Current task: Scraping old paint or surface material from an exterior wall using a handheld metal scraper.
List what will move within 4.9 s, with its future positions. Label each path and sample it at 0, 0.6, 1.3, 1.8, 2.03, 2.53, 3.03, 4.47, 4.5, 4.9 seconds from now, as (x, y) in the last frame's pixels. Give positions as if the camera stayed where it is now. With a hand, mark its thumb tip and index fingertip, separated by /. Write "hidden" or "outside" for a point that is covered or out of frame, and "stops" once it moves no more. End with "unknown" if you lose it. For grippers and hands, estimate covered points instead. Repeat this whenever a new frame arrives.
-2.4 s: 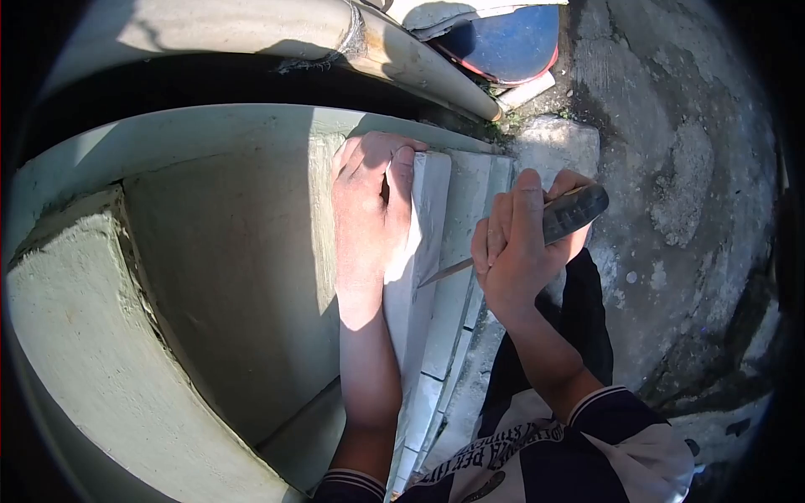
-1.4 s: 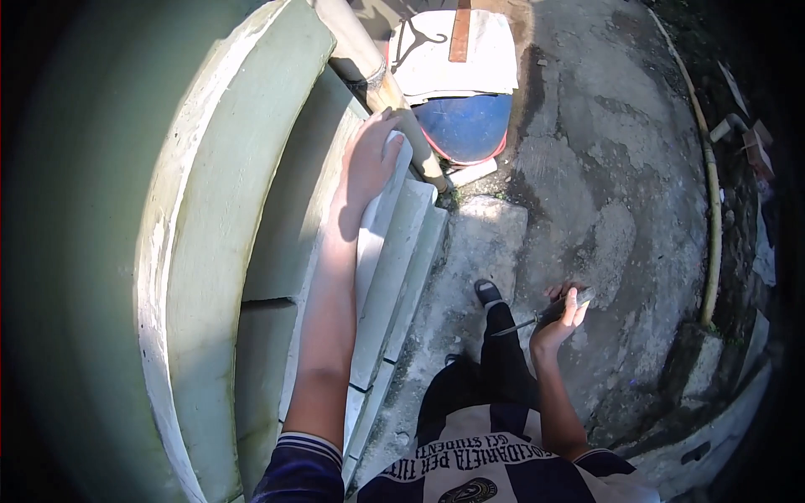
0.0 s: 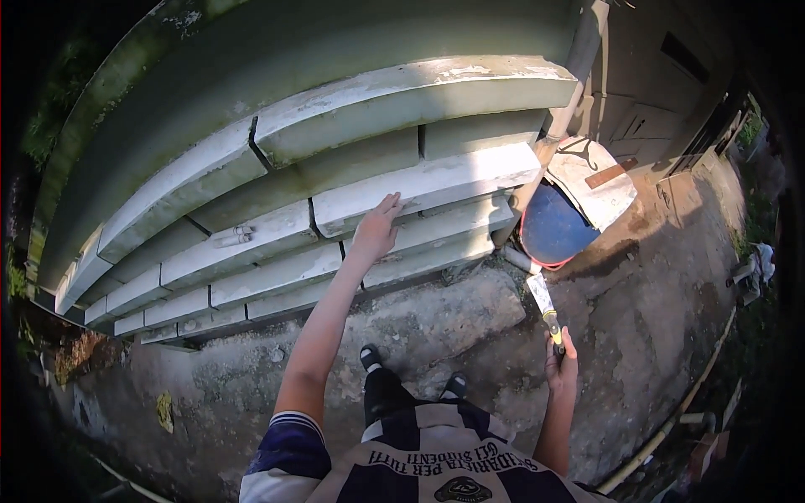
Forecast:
metal scraper with black and yellow handle: (551, 322) (483, 316) (478, 230) (465, 221) stops
left hand: (392, 231)/(398, 202) (365, 238)/(384, 210) (356, 236)/(370, 216) (356, 230)/(366, 214) (352, 232)/(363, 214) (351, 231)/(362, 215) (351, 228)/(362, 213) (347, 229)/(355, 215) stops
right hand: (565, 329)/(560, 328) (469, 320)/(479, 306) (472, 222)/(500, 204) (460, 214)/(490, 196) (465, 206)/(488, 193) (475, 204)/(491, 191) (475, 200)/(490, 189) stops

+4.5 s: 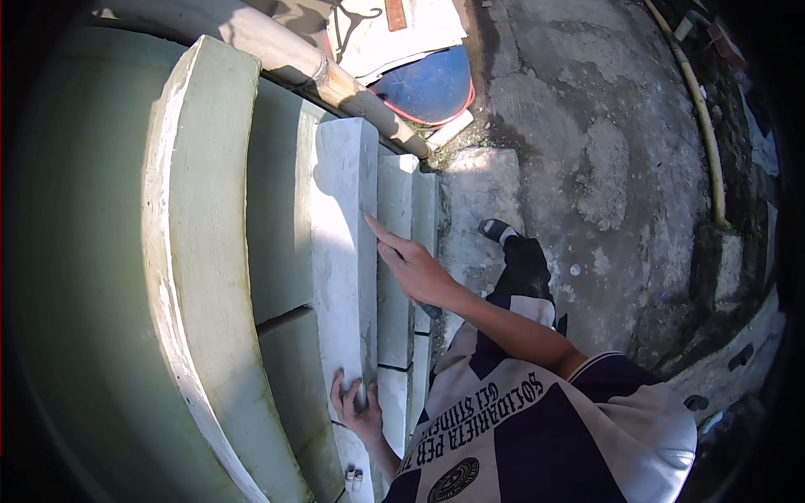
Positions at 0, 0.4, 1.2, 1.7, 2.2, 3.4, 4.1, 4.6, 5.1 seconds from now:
metal scraper with black and yellow handle: (405, 275) (402, 272) (402, 262) (402, 276) (396, 278) (500, 283) (553, 277) (568, 218) (516, 194)
left hand: (370, 386)/(359, 382) (369, 387)/(358, 383) (369, 388)/(357, 384) (370, 388)/(356, 383) (367, 385)/(353, 380) (378, 376)/(359, 368) (417, 337)/(364, 346) (364, 232)/(318, 241) (355, 216)/(315, 240)
right hand: (382, 247)/(369, 215) (378, 244)/(366, 214) (378, 238)/(367, 204) (379, 250)/(367, 216) (374, 251)/(361, 221) (488, 275)/(482, 281) (544, 268)/(538, 267) (569, 224)/(563, 215) (517, 204)/(508, 183)

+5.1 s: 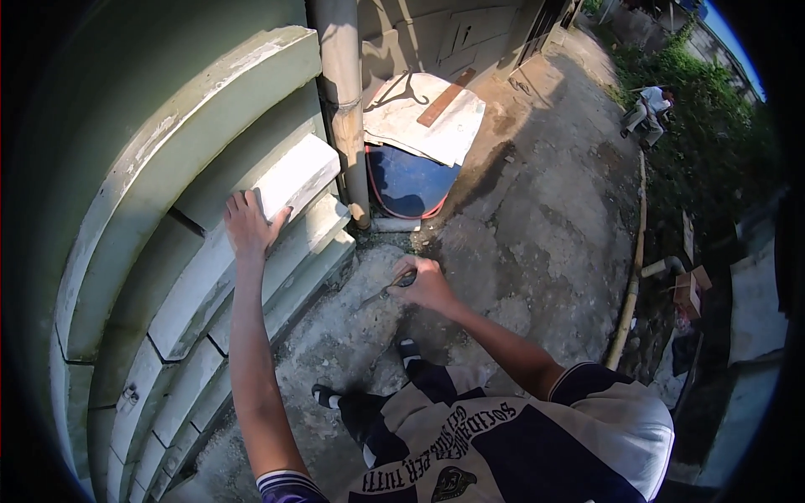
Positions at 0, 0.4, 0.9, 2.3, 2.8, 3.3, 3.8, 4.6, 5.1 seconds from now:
metal scraper with black and yellow handle: (395, 283) (390, 208) (342, 172) (357, 145) (364, 160) (351, 169) (394, 286) (412, 272) (428, 328)
left hand: (283, 209)/(247, 200) (291, 204)/(269, 178) (297, 213)/(286, 181) (297, 213)/(285, 179) (298, 217)/(286, 182) (296, 215)/(285, 181) (299, 208)/(287, 179) (238, 378)/(204, 368) (325, 495)/(339, 491)
right hand: (391, 289)/(395, 271) (375, 195)/(380, 211) (331, 159)/(351, 174) (344, 139)/(366, 153) (345, 150)/(365, 166) (338, 162)/(358, 176) (391, 279)/(397, 284) (419, 255)/(419, 260) (452, 323)/(445, 327)

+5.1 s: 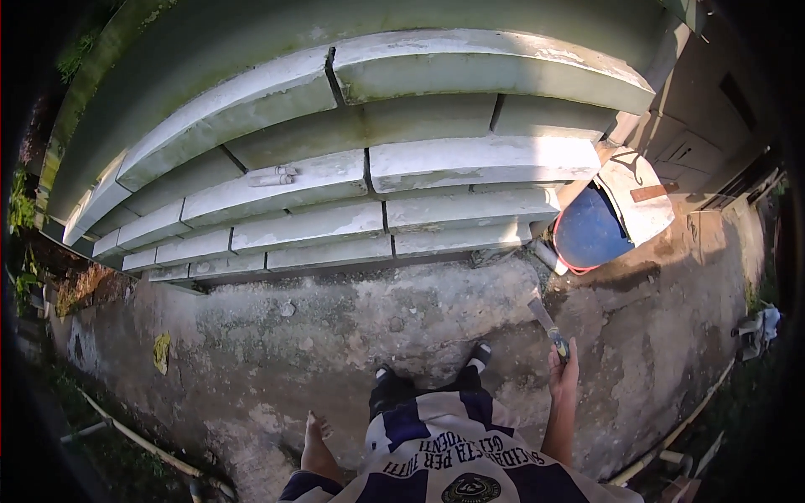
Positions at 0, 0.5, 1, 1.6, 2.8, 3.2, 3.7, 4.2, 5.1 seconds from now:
metal scraper with black and yellow handle: (553, 333) (458, 361) (489, 292) (510, 190) (509, 177) (512, 179) (507, 175) (506, 176) (513, 186)
left hand: (310, 407)/(322, 414) (303, 395)/(291, 385) (326, 261)/(330, 234) (380, 193)/(369, 155) (376, 201)/(368, 155) stops
right hand: (573, 340)/(564, 341) (452, 369)/(453, 363) (477, 302)/(486, 297) (516, 206)/(514, 190) (486, 172)/(499, 183) (492, 180)/(509, 184) (488, 175)/(498, 178) (487, 176)/(495, 172) (492, 185)/(501, 183)

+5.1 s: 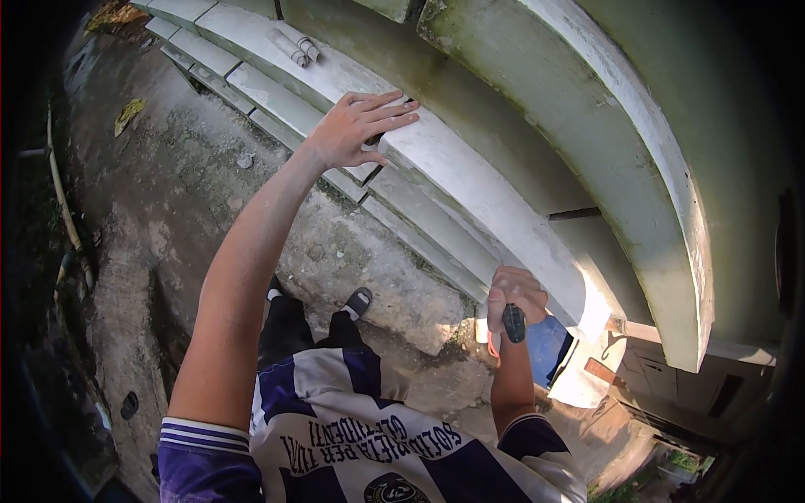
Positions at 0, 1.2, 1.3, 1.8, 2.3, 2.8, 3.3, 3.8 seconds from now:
metal scraper with black and yellow handle: (511, 307) (504, 304) (502, 291) (507, 308) (502, 296) (503, 306) (503, 301) (492, 282)
right hand: (493, 282)/(504, 290) (485, 277)/(495, 294) (484, 275)/(494, 290) (487, 280)/(496, 290) (485, 275)/(494, 287) (480, 282)/(491, 290) (476, 282)/(489, 293) (466, 269)/(483, 286)

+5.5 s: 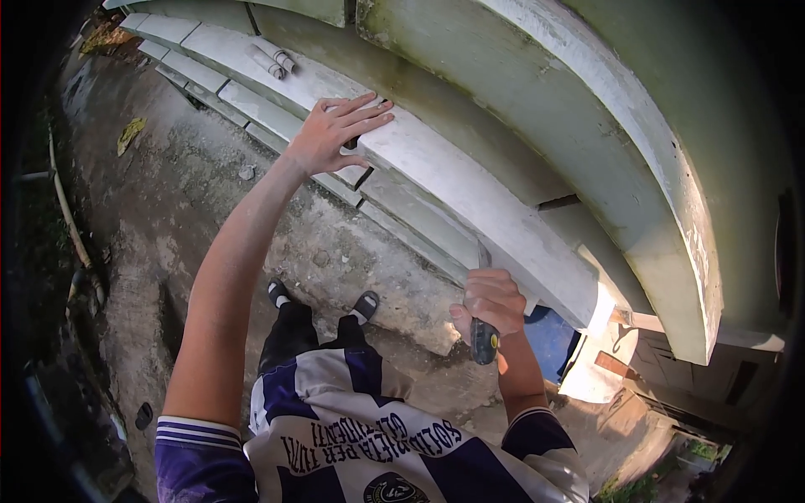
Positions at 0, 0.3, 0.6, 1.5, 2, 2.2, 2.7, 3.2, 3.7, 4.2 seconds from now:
metal scraper with black and yellow handle: (483, 309) (476, 295) (483, 309) (469, 307) (439, 284) (403, 313) (399, 364) (496, 321) (494, 305) (487, 307)
right hand: (446, 288)/(471, 302) (441, 291)/(467, 304) (449, 284)/(473, 299) (435, 288)/(461, 303) (407, 279)/(426, 286) (383, 311)/(398, 308) (384, 349)/(392, 359) (526, 304)/(502, 317) (514, 274)/(493, 294) (502, 285)/(486, 301)

